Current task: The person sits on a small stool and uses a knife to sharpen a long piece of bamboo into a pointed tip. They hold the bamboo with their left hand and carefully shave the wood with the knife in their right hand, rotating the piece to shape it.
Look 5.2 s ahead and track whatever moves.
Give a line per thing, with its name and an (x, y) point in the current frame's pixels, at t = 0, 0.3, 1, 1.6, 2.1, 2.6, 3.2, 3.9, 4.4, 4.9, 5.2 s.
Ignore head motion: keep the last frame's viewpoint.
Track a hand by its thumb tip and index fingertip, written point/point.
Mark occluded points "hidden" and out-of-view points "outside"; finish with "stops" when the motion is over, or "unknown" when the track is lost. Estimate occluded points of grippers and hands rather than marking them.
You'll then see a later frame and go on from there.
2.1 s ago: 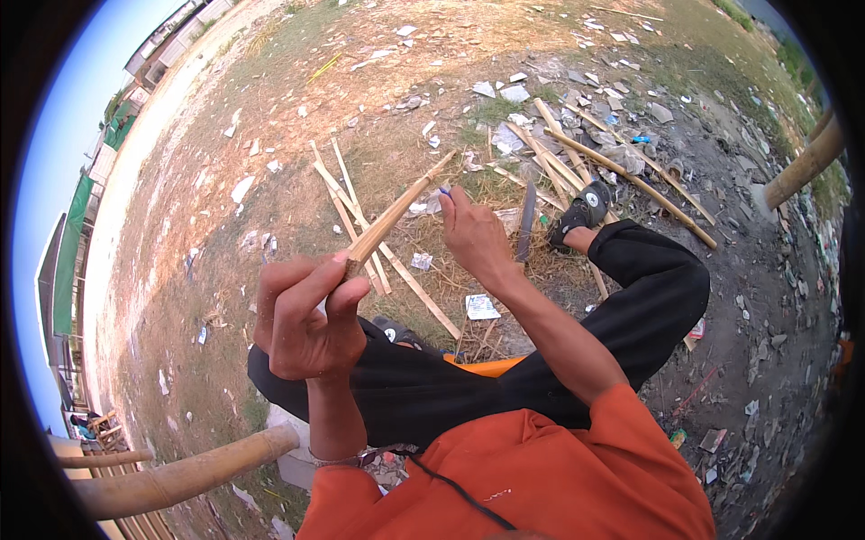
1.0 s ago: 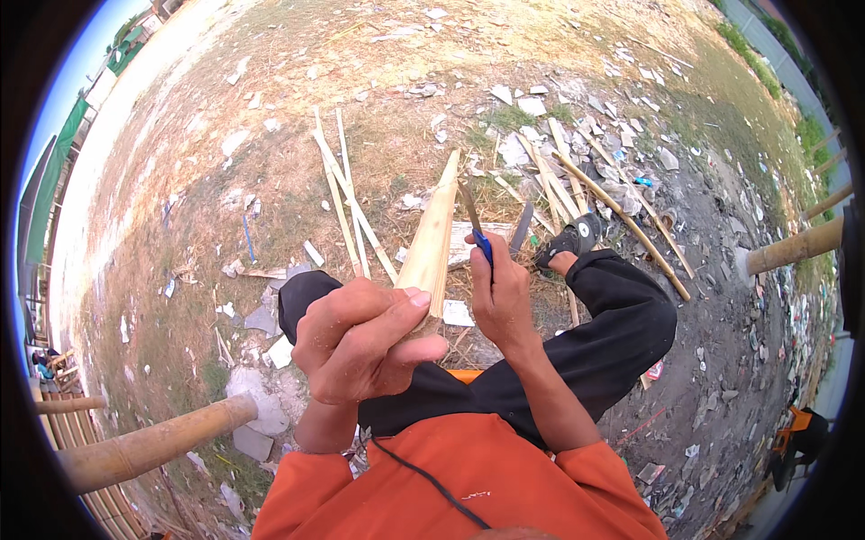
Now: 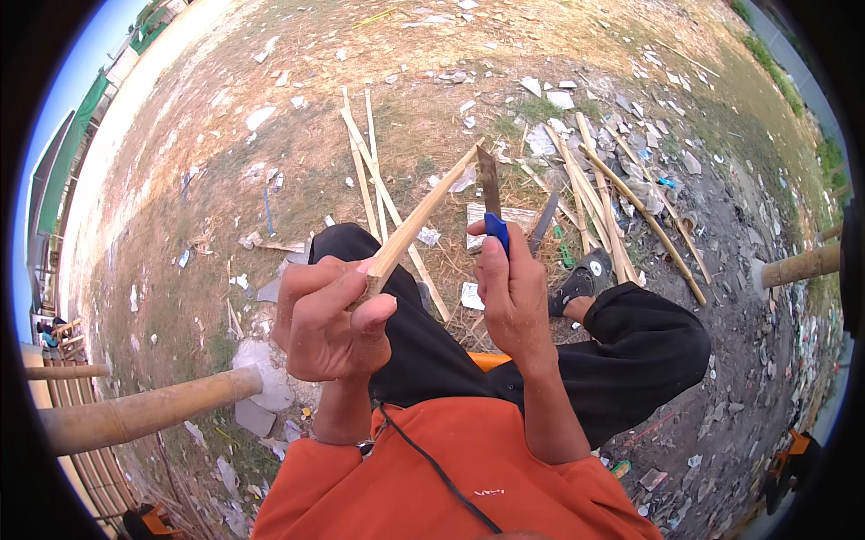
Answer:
long split bamboo strip: (419, 217) (446, 221) (474, 217) (465, 228) (463, 224) (453, 247) (454, 243) (440, 233) (439, 233) (453, 233) (426, 237)
blue-handled knife: (493, 213) (461, 261) (487, 224) (484, 215) (493, 216) (457, 314) (450, 284) (462, 222) (457, 215) (504, 222) (454, 284)
left hand: (387, 316)/(349, 275) (430, 319)/(381, 286) (448, 328)/(408, 282) (418, 351)/(378, 307) (416, 362)/(374, 314) (424, 368)/(385, 330) (418, 364)/(378, 329) (380, 357)/(348, 323) (378, 352)/(344, 319) (408, 355)/(368, 313) (391, 354)/(354, 307)
right hand: (488, 242)/(479, 237) (463, 294)/(464, 269) (490, 248)/(496, 243) (480, 233)/(488, 231) (487, 223)/(495, 224) (462, 331)/(466, 319) (462, 290)/(470, 290) (463, 234)/(470, 240) (464, 222)/(470, 228) (504, 221)/(510, 230) (459, 294)/(464, 294)

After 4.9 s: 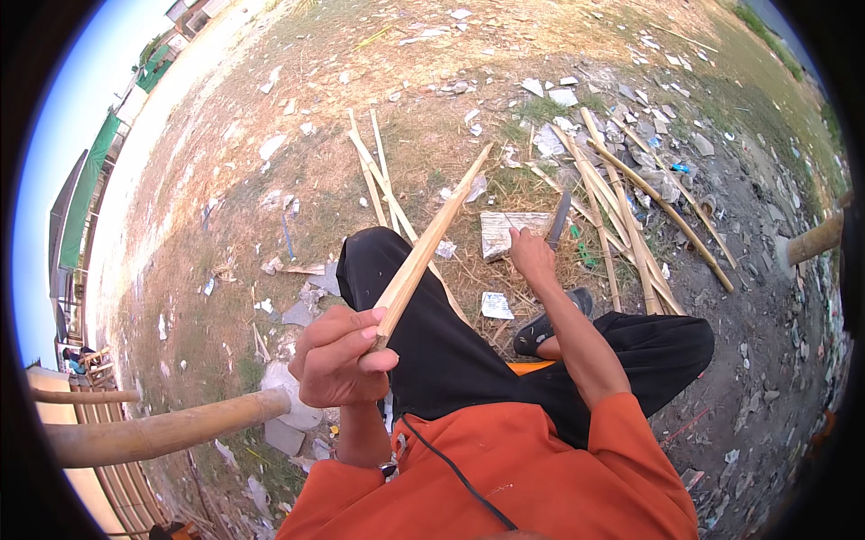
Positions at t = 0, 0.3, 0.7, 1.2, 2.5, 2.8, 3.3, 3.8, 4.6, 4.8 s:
long split bamboo strip: (428, 243) (402, 249) (405, 249) (413, 239) (416, 238) (415, 233) (413, 236) (395, 241) (407, 242) (410, 243)
blue-handled knife: (512, 228) (445, 294) (417, 310) (457, 244) (450, 236) (461, 219) (459, 217) (445, 279) (426, 269) (439, 251)
left hand: (390, 365)/(355, 327) (374, 364)/(341, 321) (375, 356)/(344, 320) (367, 349)/(340, 315) (354, 344)/(338, 295) (350, 341)/(335, 292) (346, 344)/(329, 295) (337, 336)/(311, 302) (343, 343)/(325, 319) (352, 347)/(332, 319)
right hand: (511, 227)/(519, 235) (448, 304)/(458, 303) (421, 318)/(445, 318) (447, 262)/(462, 268) (446, 249)/(456, 258) (456, 231)/(464, 239) (463, 228)/(472, 236) (446, 286)/(458, 291) (427, 273)/(445, 281) (443, 260)/(457, 271)

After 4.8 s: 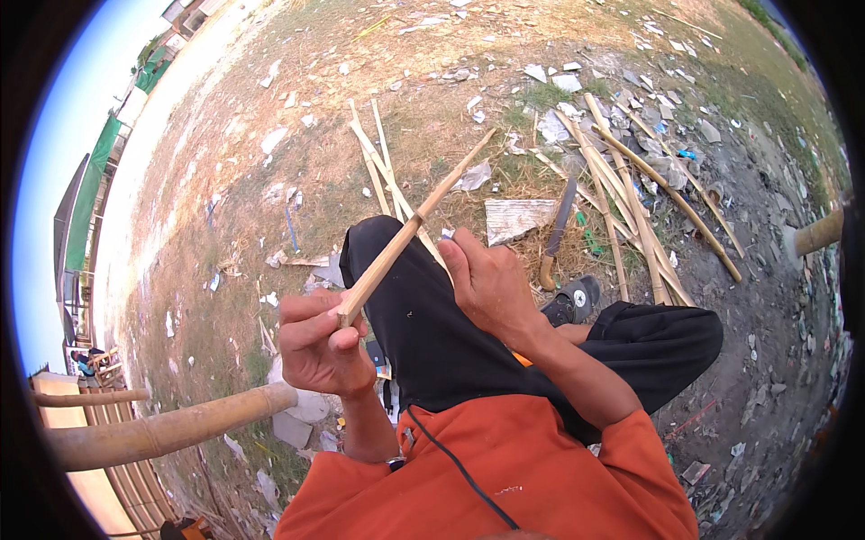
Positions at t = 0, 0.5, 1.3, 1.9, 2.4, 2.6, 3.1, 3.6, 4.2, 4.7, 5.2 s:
long split bamboo strip: (409, 227) (408, 222) (397, 235) (405, 226) (403, 224) (402, 227) (422, 231) (421, 226) (432, 234) (448, 209) (421, 207)
blue-handled knife: (443, 236) (461, 202) (447, 214) (447, 215) (501, 207) (478, 219) (422, 264) (426, 265) (435, 324) (450, 279) (454, 257)
left hand: (348, 338)/(328, 309) (339, 336)/(323, 307) (338, 329)/(317, 300) (338, 333)/(317, 305) (338, 325)/(318, 300) (341, 338)/(325, 308) (384, 350)/(360, 319) (374, 340)/(352, 311) (424, 353)/(350, 299) (442, 303)/(380, 270) (370, 284)/(335, 284)
right hand: (447, 245)/(462, 257) (459, 215)/(468, 229) (455, 220)/(462, 235) (458, 213)/(463, 224) (500, 206)/(508, 220) (477, 227)/(481, 241) (430, 285)/(459, 300) (422, 275)/(452, 285) (443, 339)/(458, 338) (446, 291)/(462, 287) (451, 290)/(460, 273)

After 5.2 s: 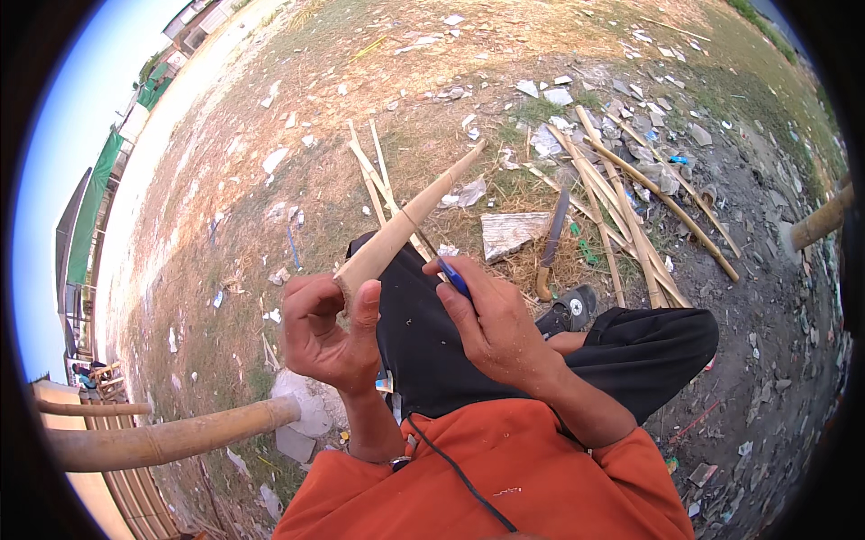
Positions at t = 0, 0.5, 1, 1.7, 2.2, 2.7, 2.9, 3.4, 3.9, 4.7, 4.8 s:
blue-handled knife: (441, 263) (414, 275) (432, 256) (451, 224) (454, 219) (461, 206) (478, 197) (417, 269) (426, 261) (435, 231) (423, 230)
left hand: (364, 288)/(333, 289) (371, 303)/(352, 309) (362, 298)/(346, 305) (376, 293)/(351, 295) (379, 293)/(352, 295) (375, 294)/(350, 298) (380, 297)/(356, 299) (364, 290)/(347, 281) (370, 292)/(355, 286) (368, 292)/(345, 287) (365, 288)/(342, 282)
right hand: (438, 293)/(447, 279) (421, 309)/(429, 295) (438, 272)/(450, 267) (454, 232)/(465, 230) (460, 232)/(469, 228) (464, 215)/(472, 214) (480, 207)/(488, 207) (433, 289)/(434, 270) (439, 274)/(452, 270) (444, 244)/(456, 243) (437, 247)/(450, 245)

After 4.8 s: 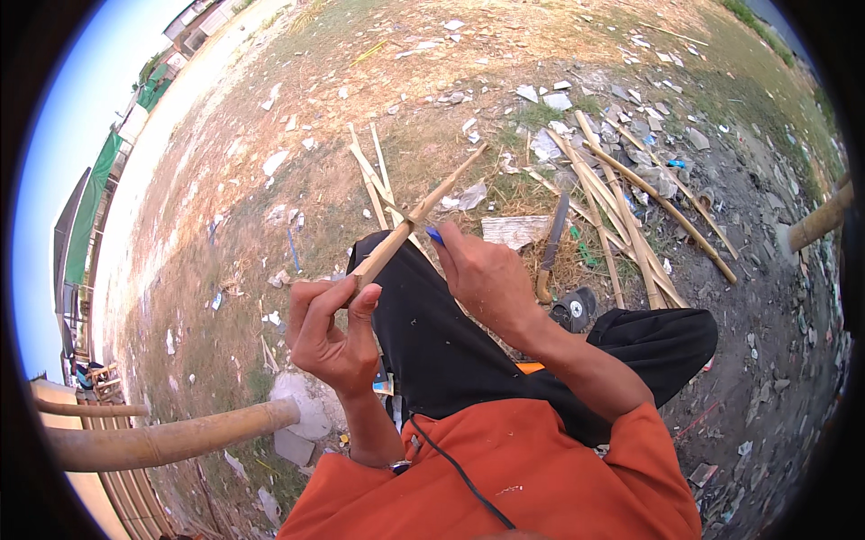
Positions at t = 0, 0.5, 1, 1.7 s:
blue-handled knife: (430, 231) (468, 202) (515, 227) (406, 274)
right hand: (443, 248)/(457, 246) (464, 224)/(474, 222) (514, 229)/(522, 229) (414, 294)/(433, 291)

